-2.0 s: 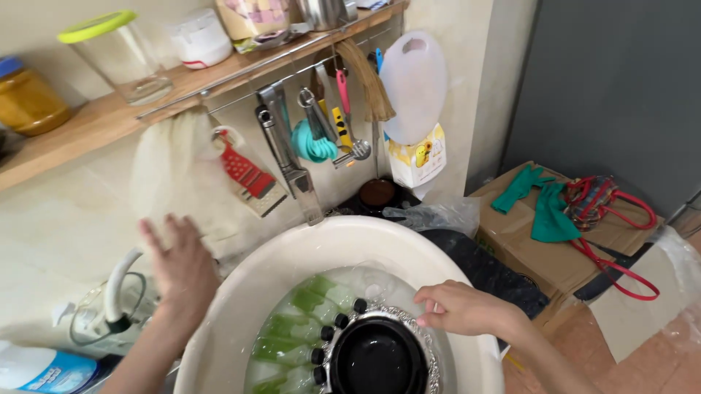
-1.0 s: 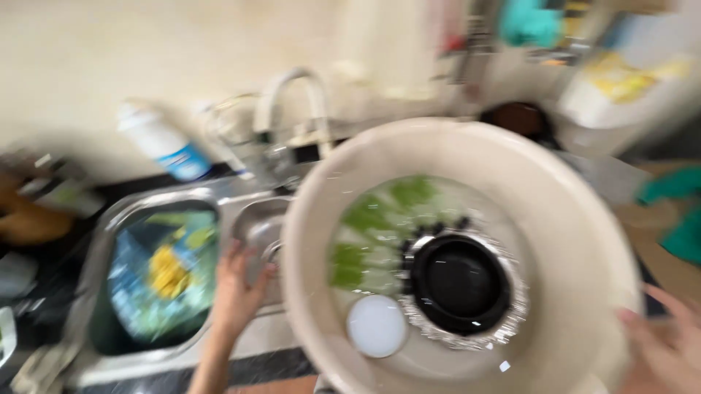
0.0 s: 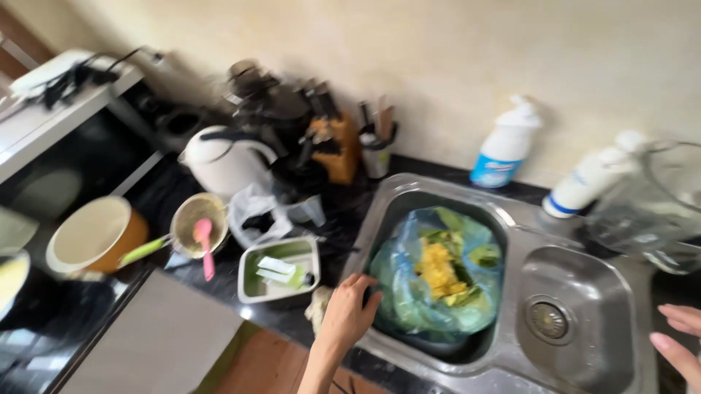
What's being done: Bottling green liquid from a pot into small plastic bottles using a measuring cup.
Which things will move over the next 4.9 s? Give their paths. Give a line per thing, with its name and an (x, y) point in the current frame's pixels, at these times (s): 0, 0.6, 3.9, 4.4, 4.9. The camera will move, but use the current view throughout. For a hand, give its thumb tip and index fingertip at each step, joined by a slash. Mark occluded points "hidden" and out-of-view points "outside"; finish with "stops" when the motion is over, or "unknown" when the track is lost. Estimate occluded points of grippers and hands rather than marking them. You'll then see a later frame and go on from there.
left hand: (379, 293)/(374, 284) (318, 326)/(313, 316) outside unknown
right hand: (655, 340)/(670, 317) (530, 291)/(528, 265) unknown

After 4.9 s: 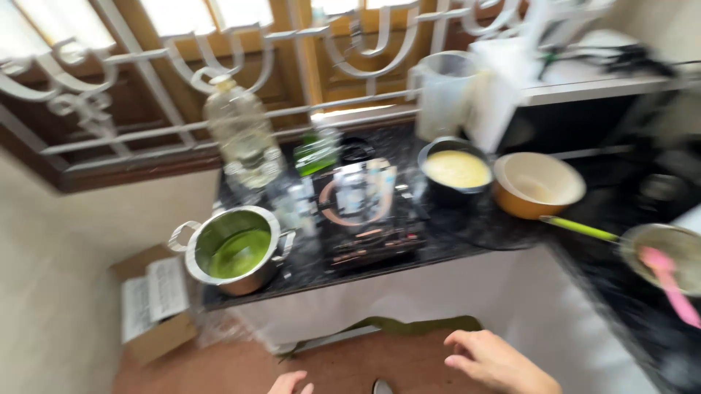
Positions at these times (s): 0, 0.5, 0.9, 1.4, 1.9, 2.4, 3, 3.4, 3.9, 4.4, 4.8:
steel pot with two handles: (234, 250) (234, 250) (253, 230) (259, 226) (254, 213) (252, 206) (251, 203) (249, 200) (246, 196) (245, 198) (247, 209)
small clear measuring cup: hidden (292, 187) (292, 187) (292, 187) (291, 172) (256, 184) (260, 222) (258, 221) (259, 225) (259, 212) (260, 195)
left hand: (305, 380)/(298, 368) (209, 257)/(205, 252) (204, 195)/(190, 186) (210, 198)/(197, 206) (210, 187)/(196, 195) (215, 182)/(200, 188) (221, 182)/(208, 186) (221, 181)/(208, 185) (222, 180)/(208, 184) (217, 185)/(203, 191) (214, 201)/(201, 211)
right hand: (450, 363)/(446, 345) (340, 246)/(343, 240) (306, 224)/(310, 217) (300, 182)/(307, 175) (300, 177)/(304, 179) (264, 195)/(261, 193) (269, 233)/(267, 230) (263, 232)/(265, 229) (266, 234)/(268, 232) (276, 212)/(275, 211) (279, 195)/(277, 192)

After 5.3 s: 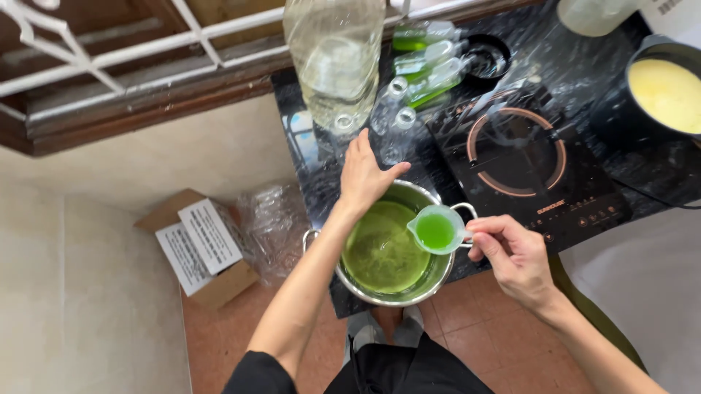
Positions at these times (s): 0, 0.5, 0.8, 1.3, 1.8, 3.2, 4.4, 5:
steel pot with two handles: (391, 243) (391, 243) (391, 243) (391, 243) (391, 243) (391, 243) (376, 222) (375, 216)
small clear measuring cup: (437, 230) (441, 228) (440, 224) (415, 190) (393, 178) (382, 161) (389, 216) (388, 224)
small clear plastic bottle: (399, 135) (399, 135) (421, 118) (306, 186) (288, 203) (264, 170) (274, 132) (274, 132)
left hand: (406, 168)/(363, 129) (420, 144)/(390, 114) (433, 138)/(411, 99) (329, 206)/(325, 160) (333, 214)/(327, 175) (314, 174)/(300, 140) (307, 194)/(300, 217) (310, 197)/(300, 212)
right hand: (478, 236)/(471, 228) (482, 237)/(477, 228) (483, 232)/(476, 224) (458, 182)/(454, 178) (411, 158)/(411, 151) (412, 150)/(412, 145) (414, 218)/(415, 212) (399, 235)/(396, 226)

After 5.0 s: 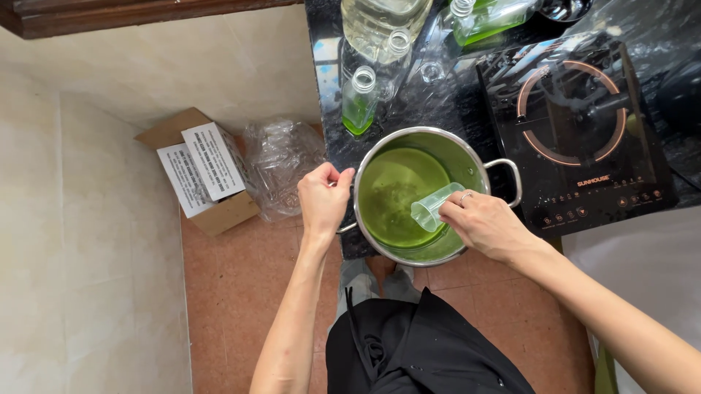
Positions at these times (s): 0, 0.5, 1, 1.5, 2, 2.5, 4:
small clear measuring cup: (436, 207) (437, 202) (433, 211) (447, 215) (484, 196) (502, 151) (497, 122)
small clear plastic bottle: (359, 102) (359, 102) (359, 102) (359, 102) (359, 102) (371, 105) (345, 141)
left hand: (350, 169)/(339, 185) (357, 163)/(346, 181) (362, 159)/(350, 178) (355, 157)/(342, 171) (376, 149)/(338, 124) (384, 120)/(373, 69) (383, 132)/(397, 81)
right hand: (446, 220)/(444, 209) (448, 219)/(443, 213) (445, 226)/(442, 219) (482, 214)/(475, 211) (528, 200)/(519, 192) (559, 140)/(551, 134) (536, 99)/(534, 93)

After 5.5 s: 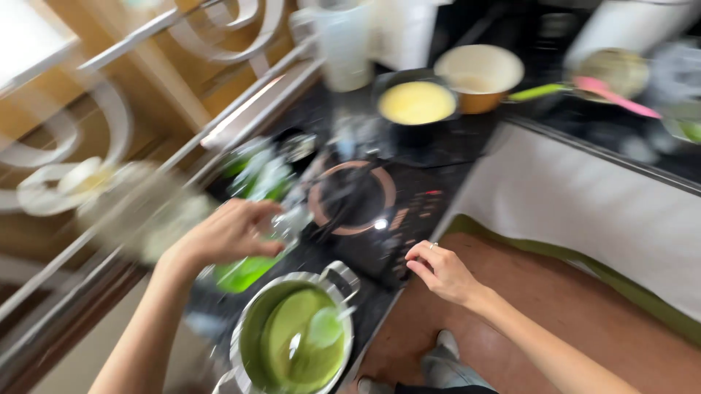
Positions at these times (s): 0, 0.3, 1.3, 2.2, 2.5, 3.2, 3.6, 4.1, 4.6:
small clear plastic bottle: (261, 250) (374, 185) (561, 81) (578, 78) (566, 92) (568, 80) (554, 86) (551, 74) (554, 78)
black bottle cap: hidden hidden hidden (601, 69) (584, 68) (596, 80) (579, 74) (565, 54) (571, 61)
left hand: (282, 250)/(283, 210) (379, 200)/(378, 165) (542, 112)/(537, 95) (572, 102)/(566, 69) (574, 99)/(557, 79) (592, 93)/(577, 76) (578, 89)/(561, 73) (563, 74)/(556, 65) (573, 78)/(556, 68)
right hand: (411, 265)/(411, 260) (547, 190)/(547, 190) (596, 128)/(591, 129) (603, 76)/(588, 60) (599, 74)/(584, 58) (593, 59)/(589, 75) (576, 55)/(580, 62) (563, 40)/(570, 44) (574, 28)/(572, 69)

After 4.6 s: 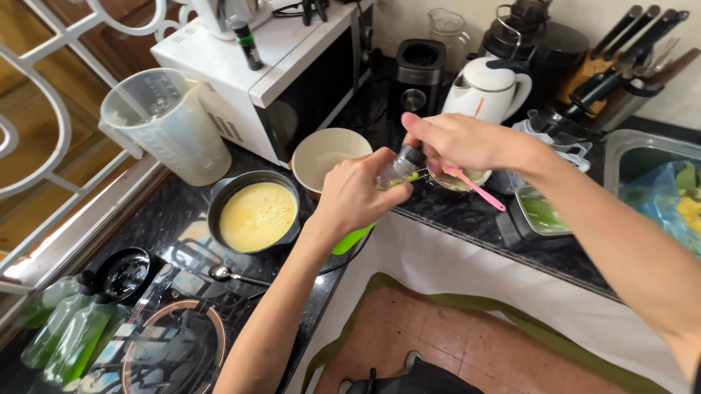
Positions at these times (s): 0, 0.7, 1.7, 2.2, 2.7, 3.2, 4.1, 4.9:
small clear plastic bottle: (372, 202) (379, 216) (362, 218) (354, 206) (305, 213) (223, 241) (194, 251) (180, 235)
black bottle cap: (412, 156) (420, 170) (397, 167) (386, 165) (349, 177) (190, 179) hidden (178, 265)
left hand: (407, 189)/(393, 167) (413, 189)/(406, 177) (396, 189)/(389, 175) (384, 190)/(368, 181) (347, 205)/(327, 182) (216, 184)/(184, 185) (171, 263)/(180, 281) (162, 353)/(162, 355)
right hand: (405, 121)/(418, 161) (410, 152)/(420, 154) (392, 155)/(399, 156) (389, 166)/(382, 161) (347, 177)/(356, 188) (208, 260)/(214, 194) (202, 259)/(178, 250) (193, 241)/(165, 252)

